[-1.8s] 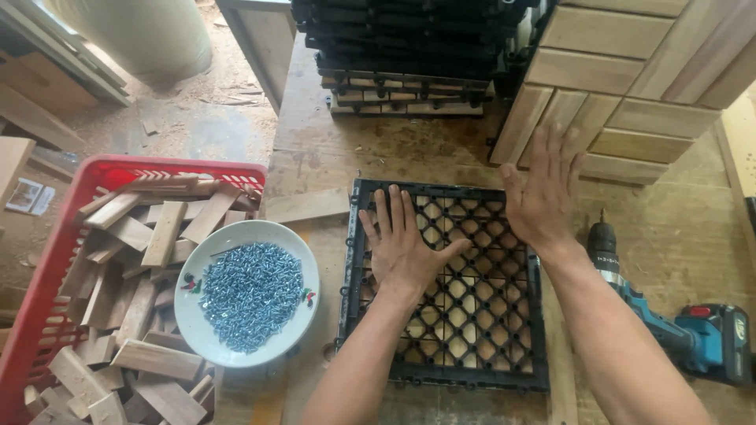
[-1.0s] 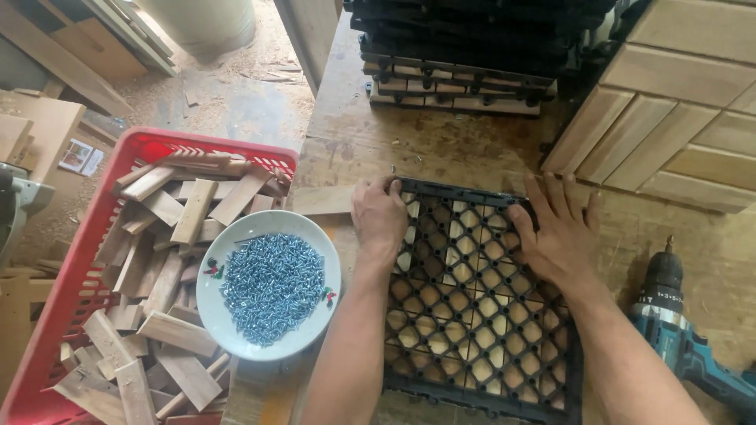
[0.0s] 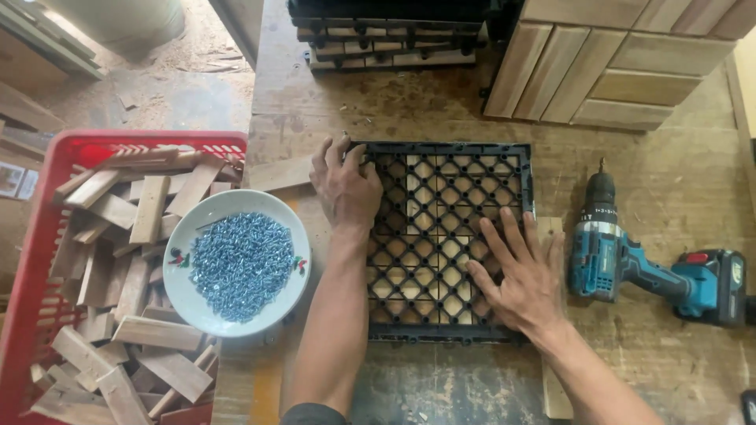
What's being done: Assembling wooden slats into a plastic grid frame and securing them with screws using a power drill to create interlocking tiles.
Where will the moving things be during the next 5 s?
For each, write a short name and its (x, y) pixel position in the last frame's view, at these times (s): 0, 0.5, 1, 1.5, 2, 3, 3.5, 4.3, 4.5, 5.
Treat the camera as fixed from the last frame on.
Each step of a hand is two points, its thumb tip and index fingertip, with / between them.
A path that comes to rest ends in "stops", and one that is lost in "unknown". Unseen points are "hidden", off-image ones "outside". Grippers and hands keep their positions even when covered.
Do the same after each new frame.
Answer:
teal cordless drill: (638, 267) (638, 267) (638, 267) (638, 267) (638, 267) (647, 281) (601, 289) (609, 296) (608, 293) (588, 310)
small metal screw: hidden hidden hidden hidden hidden (517, 193) (490, 187) (487, 186) (490, 186) (490, 192)
left hand: (371, 168)/(365, 152) (370, 185)/(365, 155) (259, 273)/(245, 267) (333, 246)/(324, 243) (515, 205)/(509, 198) (513, 195)/(510, 188) (482, 175)/(489, 182) (483, 175)/(490, 189) (482, 178)/(492, 190) (488, 181)/(493, 195)
right hand: (469, 267)/(485, 222) (473, 268)/(486, 225) (480, 270)/(515, 226) (481, 274)/(509, 225) (507, 247)/(531, 209) (629, 293)/(665, 258) (573, 299)/(589, 290) (571, 303)/(592, 289) (573, 301)/(595, 281) (581, 324)/(594, 288)

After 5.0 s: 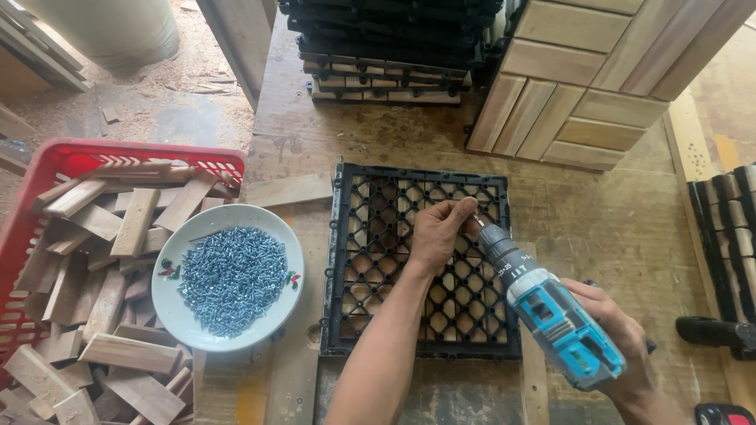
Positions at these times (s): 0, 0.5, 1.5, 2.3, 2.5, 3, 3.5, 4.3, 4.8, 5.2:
teal cordless drill: (561, 321) (575, 305) (596, 216) (594, 204) (588, 193) (584, 160) (572, 212) (670, 366) (655, 386) (639, 380)
small metal screw: (475, 214) (473, 208) (482, 183) (479, 186) (477, 186) hidden hidden hidden hidden hidden
small metal screw: hidden hidden hidden hidden hidden hidden hidden hidden (438, 261) (507, 266)
left hand: (473, 204)/(477, 216) (467, 198)/(478, 214) (507, 226)/(464, 183) (504, 228)/(470, 188) (505, 226)/(469, 187) (504, 226)/(467, 187) (504, 224)/(466, 184) (263, 271)/(256, 269) (417, 255)/(420, 242) (501, 260)/(504, 264)
right hand: (555, 334)/(566, 301) (545, 312)/(583, 287) (561, 225)/(567, 224) (558, 219)/(569, 227) (555, 212)/(560, 213) (561, 196)/(579, 199) (549, 236)/(552, 209) (668, 353)/(638, 324) (640, 375)/(614, 352) (616, 375)/(611, 379)

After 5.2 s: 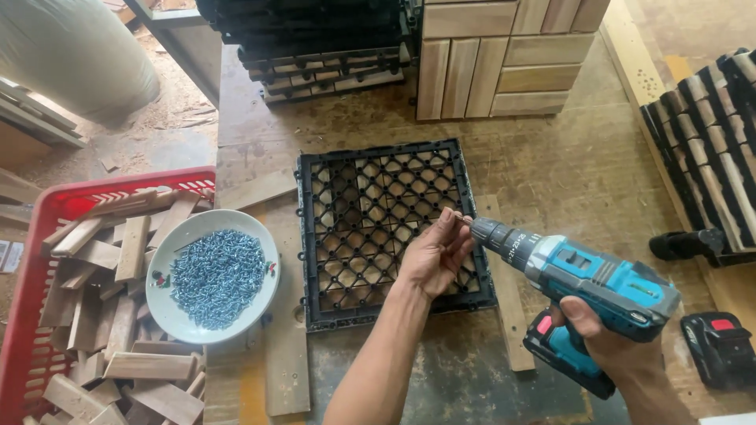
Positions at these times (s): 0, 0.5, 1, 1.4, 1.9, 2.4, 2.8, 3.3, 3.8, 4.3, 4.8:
teal cordless drill: (588, 293) (599, 295) (610, 273) (569, 193) (530, 150) (514, 131) (513, 131) (510, 129) (497, 145) (556, 151) (573, 298)
small metal screw: (458, 216) (461, 216) (470, 211) (454, 178) (440, 175) hidden hidden hidden hidden hidden hidden
left hand: (451, 211)/(457, 215) (451, 208)/(460, 217) (462, 211)/(473, 209) (471, 218)/(418, 170) (470, 220)/(413, 175) (469, 220)/(413, 176) (471, 220)/(412, 174) (470, 221)/(414, 175) (468, 220)/(417, 178) (246, 268)/(236, 264) (357, 228)/(361, 220)
right hand: (561, 291)/(563, 297) (571, 308)/(595, 304) (577, 275)/(588, 274) (531, 183)/(551, 188) (489, 153)/(514, 167) (471, 149)/(492, 147) (474, 151)/(500, 154) (474, 154)/(501, 154) (467, 173)/(485, 147) (510, 165)/(528, 163) (543, 291)/(541, 280)

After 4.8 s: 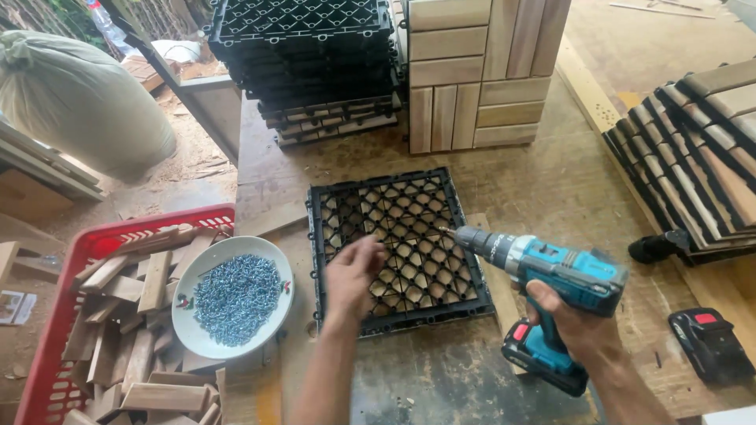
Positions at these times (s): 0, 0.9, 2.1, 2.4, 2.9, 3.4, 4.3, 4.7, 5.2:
teal cordless drill: (555, 286) (562, 249) (494, 175) (489, 185) (558, 251) (565, 322) (541, 232) (512, 204) (507, 201)
small metal screw: (383, 244) (453, 224) hidden hidden hidden hidden hidden hidden hidden
small metal screw: hidden hidden hidden hidden hidden (448, 256) (447, 235) (444, 234) hidden
left hand: (364, 242)/(367, 236) (444, 236)/(422, 219) (453, 257)/(412, 219) (295, 266)/(278, 258) (252, 272)/(251, 271) (439, 251)/(445, 255) (464, 274)/(421, 236) (465, 274)/(423, 236) (462, 273)/(427, 240)
right hand: (529, 281)/(528, 274) (529, 256)/(538, 245) (468, 199)/(495, 200) (460, 211)/(493, 210) (528, 251)/(539, 250) (535, 320)/(551, 350) (503, 241)/(526, 246) (485, 228)/(510, 231) (483, 228)/(510, 221)

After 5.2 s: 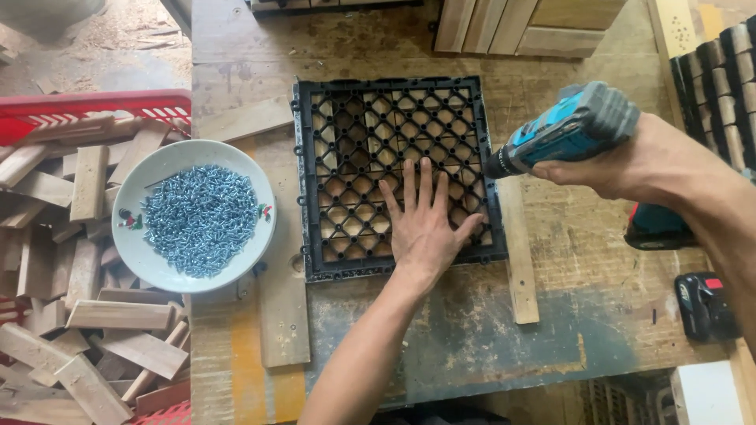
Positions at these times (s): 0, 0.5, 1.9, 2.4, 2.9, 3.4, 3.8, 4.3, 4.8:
teal cordless drill: (579, 139) (652, 203) (640, 274) (613, 219) (601, 211) (635, 242) (552, 251) (493, 263) (487, 269)
small metal screw: hidden hidden hidden hidden hidden hidden hidden (325, 211) (341, 212)
left hand: (482, 218)/(444, 173) (247, 214)/(236, 209) (482, 255)/(445, 192) (482, 260)/(447, 195) (483, 262)/(446, 194) (305, 212)/(290, 195) (210, 213)/(211, 219) (304, 211)/(320, 207) (326, 206)/(340, 211)
right hand: (536, 172)/(572, 166) (599, 201)/(614, 204) (595, 282)/(613, 279) (566, 246)/(586, 244) (557, 242)/(566, 213) (583, 253)/(624, 269) (512, 245)/(537, 285) (460, 271)/(471, 294) (449, 278)/(488, 232)

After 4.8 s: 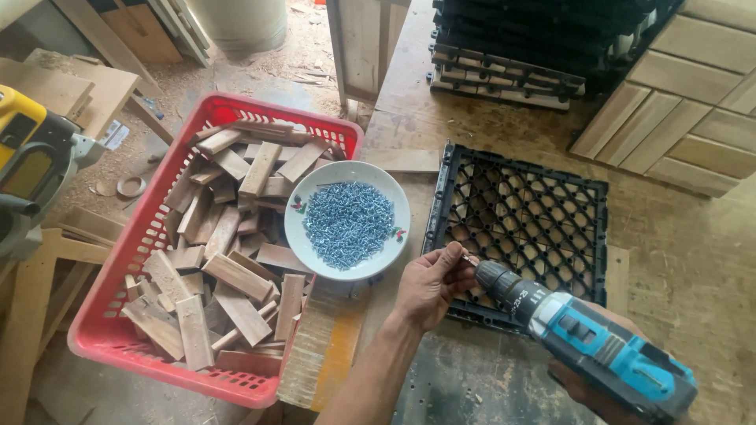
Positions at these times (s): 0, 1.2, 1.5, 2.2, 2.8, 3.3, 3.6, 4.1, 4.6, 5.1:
teal cordless drill: (591, 348) (620, 243) (628, 252) (678, 311) (656, 286) (614, 231) (591, 164) (554, 147) (507, 114) (505, 125)
small metal screw: (464, 254) (505, 184) (506, 183) (533, 209) (506, 213) (485, 168) (468, 151) (453, 162) hidden hidden
left hand: (455, 245)/(463, 253) (453, 166)/(450, 169) (443, 171)/(441, 167) (498, 197)/(528, 207) (494, 211)/(505, 212) (468, 159)/(487, 172) (454, 156)/(444, 162) (449, 161)/(442, 160) (451, 158)/(448, 163) (454, 157)/(452, 160)
right hand: (553, 343)/(594, 316) (578, 216)/(578, 228) (607, 241)/(590, 256) (651, 295)/(628, 295) (619, 283)/(617, 278) (565, 237)/(583, 259) (553, 177)/(561, 179) (526, 169)/(538, 153) (499, 155)/(503, 141) (501, 162)/(499, 136)

